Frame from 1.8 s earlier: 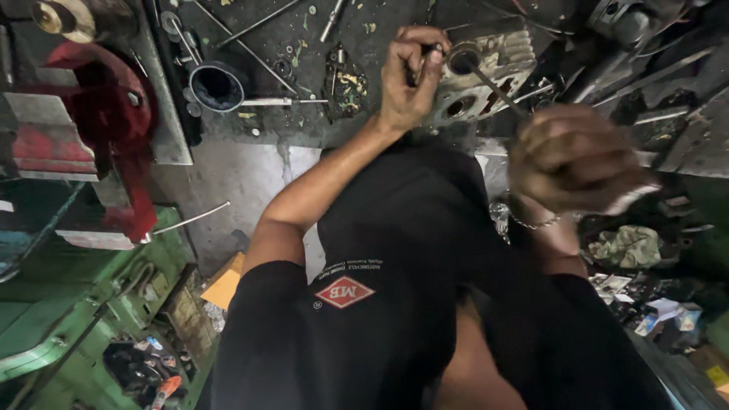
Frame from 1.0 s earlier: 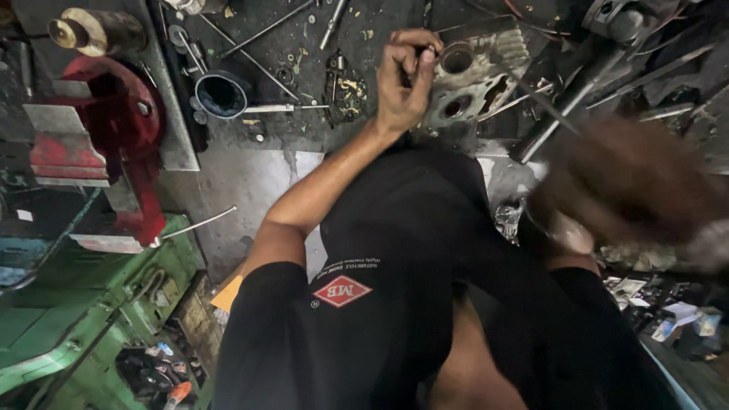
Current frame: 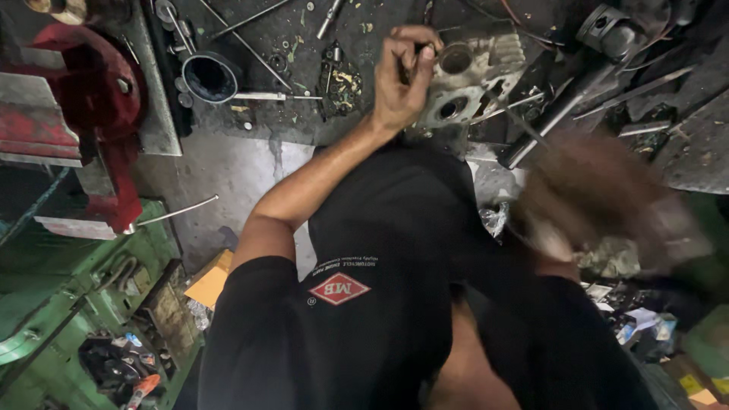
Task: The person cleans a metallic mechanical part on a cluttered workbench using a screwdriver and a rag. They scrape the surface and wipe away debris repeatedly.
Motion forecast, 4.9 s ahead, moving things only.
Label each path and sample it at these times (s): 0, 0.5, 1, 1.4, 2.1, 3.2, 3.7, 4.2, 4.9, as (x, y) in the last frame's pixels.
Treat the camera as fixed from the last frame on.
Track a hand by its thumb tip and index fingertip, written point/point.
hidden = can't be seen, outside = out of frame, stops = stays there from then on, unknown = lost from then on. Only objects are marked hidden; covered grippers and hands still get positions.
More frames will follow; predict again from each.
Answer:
metal engine cylinder head: (474, 75) (471, 79) (466, 78) (459, 72) (462, 68) (442, 80) (441, 81) (441, 81) (448, 65)
green-handled screwdriver: (544, 145) (607, 166) (490, 87) (599, 222) (396, 239) (559, 116) (392, 79) (345, 51) outside
left hand: (428, 43)/(413, 54) (427, 50)/(411, 56) (423, 20)/(420, 12) (422, 37)/(424, 9) (432, 29)/(432, 2) (429, 153)/(446, 82) (369, 90)/(395, 101) (330, 72)/(359, 54) outside
right hand: (663, 227)/(596, 204) outside/(660, 234) (540, 134)/(512, 145) (389, 272)/(431, 239) (299, 309)/(303, 267) (542, 95)/(537, 79) unknown

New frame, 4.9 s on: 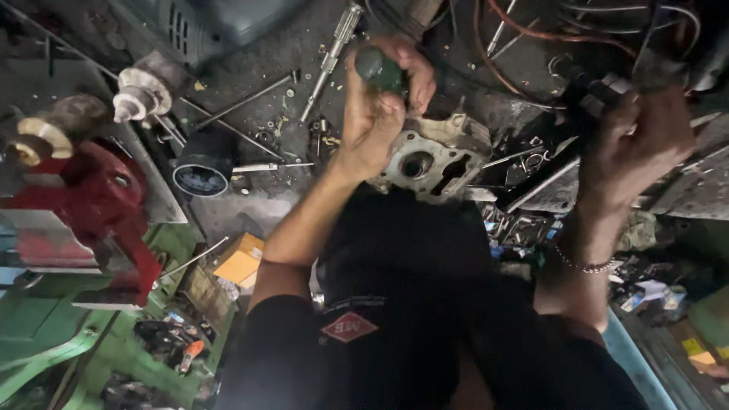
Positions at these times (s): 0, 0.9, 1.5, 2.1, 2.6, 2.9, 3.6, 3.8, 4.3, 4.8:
metal engine cylinder head: (435, 157) (440, 135) (437, 137) (441, 147) (438, 167) stops
green-handled screwdriver: (382, 75) (362, 101) (341, 81) (379, 88) (496, 103) (495, 70) (493, 79) (497, 78) (502, 95) (492, 149)
splined steel shaft: (592, 93) (614, 98) (606, 102) (620, 90) (685, 83) (706, 39) outside outside (653, 68) (612, 45)
left hand: (396, 100)/(406, 62) (387, 109)/(378, 85) (343, 100)/(363, 70) (403, 97)/(405, 70) (492, 120)/(509, 76) (487, 95)/(514, 49) (477, 93)/(509, 51) (486, 95)/(511, 55) (503, 108)/(529, 67) (477, 154)/(514, 145)
right hand: (643, 99)/(628, 108) (590, 87)/(601, 78) (570, 88)/(577, 74) (575, 81)/(587, 66) (689, 87)/outside (668, 45)/(712, 38) unknown

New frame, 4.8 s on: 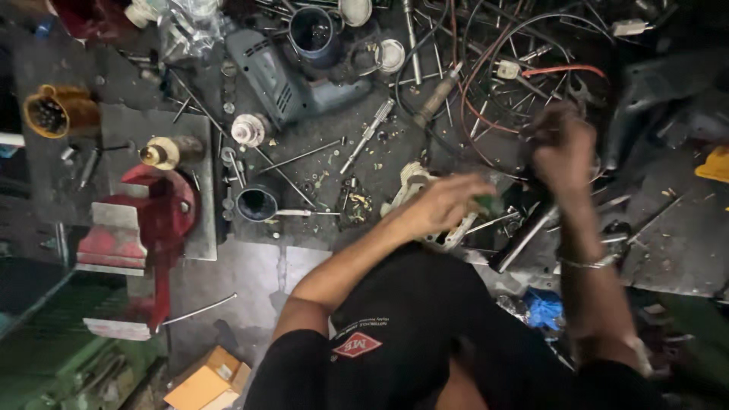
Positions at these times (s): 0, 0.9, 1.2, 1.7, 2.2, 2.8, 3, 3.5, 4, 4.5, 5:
metal engine cylinder head: (431, 207) (443, 217) (438, 221) (437, 202) (442, 198) (420, 194) (419, 188) (415, 199) (395, 189) (398, 197) (418, 194)
green-handled screwdriver: (481, 203) (550, 240) (554, 232) (570, 228) (576, 245) (494, 154) (506, 141) (478, 144) stops
splined steel shaft: (547, 139) (497, 161) stops
left hand: (469, 209)/(497, 196) (466, 173)/(464, 138) (463, 175)/(463, 153) (421, 200)/(416, 177) (441, 206)/(434, 195) (426, 193)/(413, 183) (420, 186)/(406, 175) (410, 176)/(399, 167) (398, 162)/(385, 138) (415, 171)/(400, 162) (433, 217)/(417, 161)
right hand: (552, 138)/(546, 119) (544, 195)/(550, 189) (547, 204)/(554, 199) (553, 208)/(569, 202) (547, 218)/(561, 214) (482, 154)/(506, 134) (491, 140)/(535, 116) (437, 166)/(439, 153) (392, 172)/(393, 149) (418, 184)/(408, 163) (433, 210)/(411, 176)

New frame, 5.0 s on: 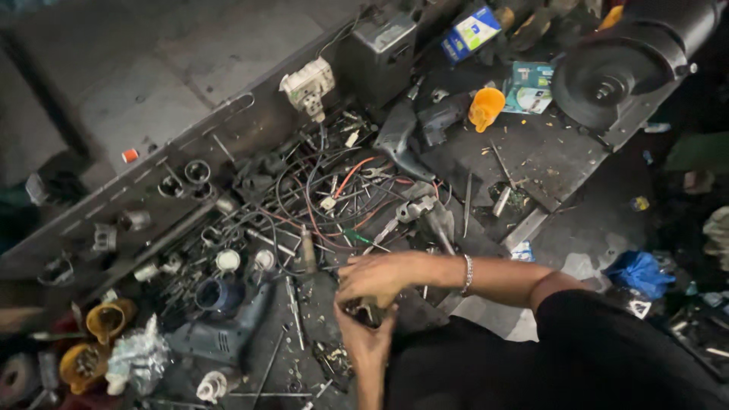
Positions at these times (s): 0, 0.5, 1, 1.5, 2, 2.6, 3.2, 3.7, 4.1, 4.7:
metal engine cylinder head: (364, 307) (386, 288) (396, 284) (399, 282) (395, 283) (391, 302) (399, 292) (407, 286) stops
green-handled screwdriver: (369, 243) (369, 243) hidden hidden hidden (402, 256) (414, 224) (418, 205) (409, 234) (403, 250)
left hand: (392, 310)/(341, 290) (407, 301)/(361, 274) (414, 307)/(368, 276) (414, 302)/(375, 276) (412, 305)/(380, 286) (406, 326)/(362, 300) (420, 312)/(380, 286) (428, 310)/(393, 282) (428, 308)/(392, 283) (420, 312)/(386, 285)
right hand: (381, 305)/(343, 302) (385, 300)/(368, 280) (400, 229)/(407, 243) (410, 218)/(408, 218) unknown

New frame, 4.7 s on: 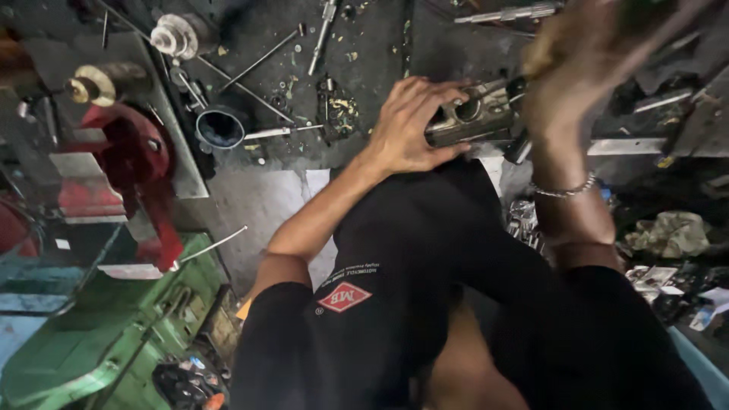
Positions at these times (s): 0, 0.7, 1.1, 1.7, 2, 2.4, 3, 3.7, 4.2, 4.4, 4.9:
metal engine cylinder head: (474, 114) (482, 116) (487, 114) (491, 117) (452, 124) (435, 125) (425, 111) (434, 125) (437, 124) (432, 121) (430, 123)
green-handled screwdriver: (535, 84) (552, 56) (541, 54) (578, 74) (549, 114) (522, 123) (489, 109) (503, 125) (503, 142) (486, 107) (489, 132)
left hand: (462, 146)/(460, 93) (472, 145)/(473, 91) (473, 146)/(477, 91) (472, 156)/(471, 105) (441, 156)/(428, 100) (419, 157)/(392, 107) (413, 149)/(393, 94) (412, 155)/(402, 103) (413, 155)/(407, 99) (408, 150)/(400, 96) (414, 154)/(402, 99)
right hand: (666, 26)/(666, 12) (670, 4)/outside outside/(607, 32) (705, 25)/(652, 13) (714, 123)/(674, 81) (606, 157)/(571, 165) (521, 126)/(533, 143) (547, 147)/(536, 146) (579, 160)/(558, 145) (576, 102)/(545, 116) (519, 154)/(534, 167)

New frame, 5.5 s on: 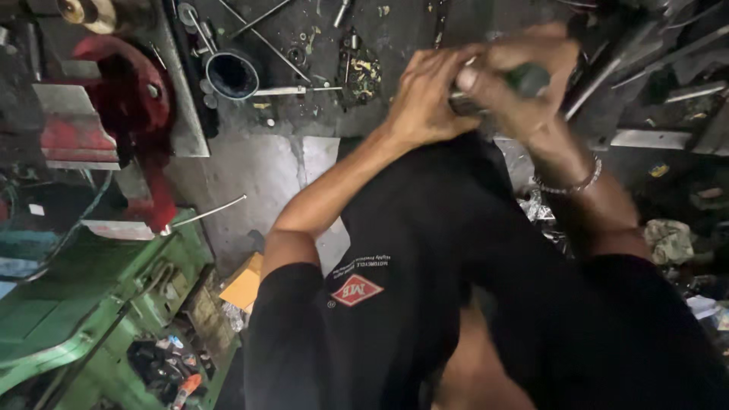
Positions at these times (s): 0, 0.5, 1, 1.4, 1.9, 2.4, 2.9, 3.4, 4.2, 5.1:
metal engine cylinder head: (473, 97) (488, 34) (476, 31) (477, 33) (469, 34) (459, 31) (461, 49) (472, 49) (458, 63) (429, 63)
green-handled screwdriver: (518, 82) (617, 129) (648, 115) (607, 123) (600, 107) (634, 101) (495, 77) (566, 135) (599, 126) (481, 73)
left hand: (469, 119)/(475, 48) (471, 73)/(446, 9) (476, 64)/(439, 4) (478, 68)/(436, 9) (464, 71)/(432, 13) (442, 70)/(406, 16) (450, 90)/(425, 31) (455, 94)/(439, 28) (471, 86)/outside (434, 90)/(391, 4)
right hand: (509, 78)/(537, 58) (666, 206)/(642, 176) (693, 165)/(599, 131) (652, 195)/(610, 166) (642, 145)/(563, 118) (686, 176)/(632, 146) (584, 141)/(507, 114) (585, 174)/(535, 142) (654, 159)/(598, 129) (558, 112)/(507, 100)

